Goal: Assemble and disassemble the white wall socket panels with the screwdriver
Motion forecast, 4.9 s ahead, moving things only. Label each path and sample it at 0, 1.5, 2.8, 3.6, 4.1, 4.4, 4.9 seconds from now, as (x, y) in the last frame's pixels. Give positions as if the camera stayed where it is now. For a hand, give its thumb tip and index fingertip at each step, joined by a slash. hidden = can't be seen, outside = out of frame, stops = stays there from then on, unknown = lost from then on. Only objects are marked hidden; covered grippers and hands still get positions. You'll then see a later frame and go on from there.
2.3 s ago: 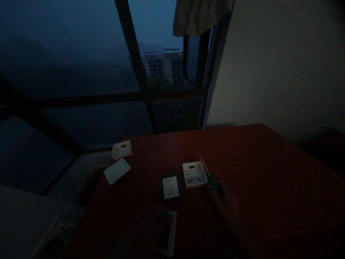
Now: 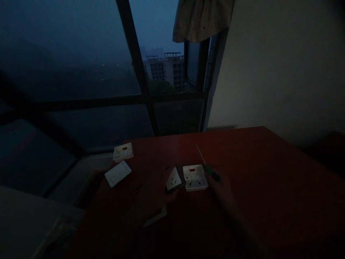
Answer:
green-handled screwdriver: (208, 168) (201, 172) stops
white socket panel with dark border: (173, 180) (187, 178) (188, 178) (187, 179) stops
white square cover frame: (154, 209) (154, 209) (154, 209) (154, 209) (154, 205) (162, 197) (169, 190)
white socket mounting box: (195, 178) (190, 182) stops
left hand: (174, 190)/(176, 167) (188, 194)/(191, 169) (189, 194)/(192, 170) (178, 195)/(178, 170) (154, 220)/(159, 195) (165, 208)/(166, 187) (177, 201)/(179, 179)
right hand: (207, 173)/(205, 169) (200, 180)/(198, 171) stops

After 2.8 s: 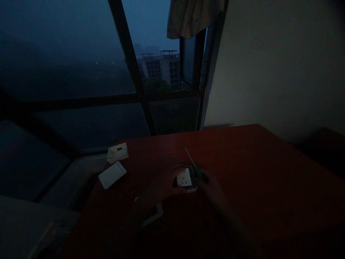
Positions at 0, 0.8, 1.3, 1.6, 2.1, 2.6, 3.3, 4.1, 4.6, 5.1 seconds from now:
white square cover frame: (149, 210) (149, 210) (150, 206) (158, 198) (165, 190) (160, 179) (160, 176) stops
left hand: (185, 193)/(188, 169) (174, 195)/(175, 169) (151, 221)/(155, 195) (161, 208)/(162, 187) (174, 201)/(176, 178) (169, 191)/(174, 171) (133, 189)/(136, 186) (179, 177)/(183, 178) (191, 175)/(194, 177) (191, 176)/(193, 178)

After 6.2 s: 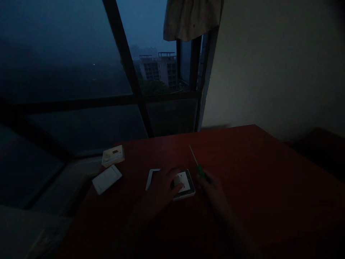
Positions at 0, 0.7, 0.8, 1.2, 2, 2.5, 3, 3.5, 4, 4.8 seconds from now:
green-handled screwdriver: (199, 169) (210, 161) (208, 164) (205, 162) (204, 163) (202, 164) (200, 163) (196, 163) stops
left hand: (181, 184)/(182, 171) (183, 197)/(181, 175) stops
right hand: (199, 175)/(197, 171) (209, 156)/(209, 150) (206, 157)/(207, 153) (203, 155)/(206, 154) (202, 155)/(206, 154) (199, 157)/(203, 155) (197, 156)/(201, 154) (194, 162)/(194, 156) (193, 158)/(191, 152) (194, 159)/(192, 153)

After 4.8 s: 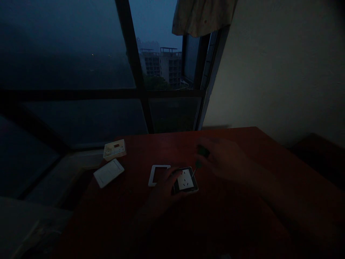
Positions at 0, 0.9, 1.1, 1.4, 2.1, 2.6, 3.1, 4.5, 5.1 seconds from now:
right hand: (199, 156)/(197, 150) (197, 154)/(195, 148) (197, 156)/(191, 146) (198, 157)/(189, 144) (198, 153)/(194, 143) (198, 157)/(192, 144) (199, 153)/(198, 145) (195, 160)/(190, 148) (197, 154)/(192, 144)

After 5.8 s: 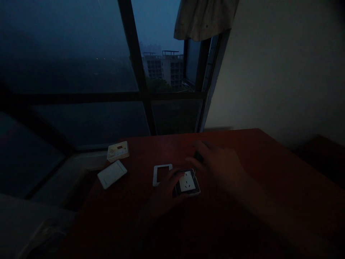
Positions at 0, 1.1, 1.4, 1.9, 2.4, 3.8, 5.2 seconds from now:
green-handled screwdriver: (198, 160) (199, 161) (200, 163) (217, 163) (221, 173) (223, 173) (200, 165)
left hand: (187, 196)/(186, 173) (186, 196)/(185, 173) (186, 197)/(185, 173) (155, 184)/(158, 173) (130, 192)/(140, 190) (176, 183)/(181, 182) (179, 193)/(178, 173)
right hand: (194, 158)/(194, 148) (200, 158)/(195, 150) (194, 159)/(201, 156) (221, 157)/(223, 154) (229, 165)/(230, 163) (229, 165)/(229, 162) (203, 157)/(204, 156)

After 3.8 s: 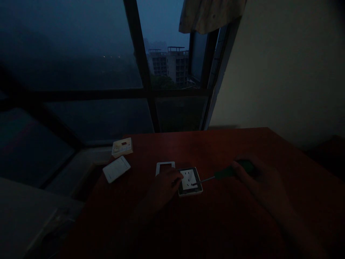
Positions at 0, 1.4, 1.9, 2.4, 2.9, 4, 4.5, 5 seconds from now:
green-handled screwdriver: (226, 173) (203, 163) (200, 163) (200, 163) (198, 165) (182, 159) stops
left hand: (178, 181)/(183, 180) (181, 191)/(180, 171) (181, 190)/(179, 171) (180, 189)/(179, 171) (180, 190)/(179, 171) (185, 198)/(181, 170) stops
right hand: (234, 164)/(234, 161) (206, 156)/(207, 154) (203, 155)/(204, 153) (202, 156)/(203, 152) (199, 159)/(199, 155) (178, 156)/(179, 150) (181, 159)/(179, 152) (181, 157)/(176, 149)

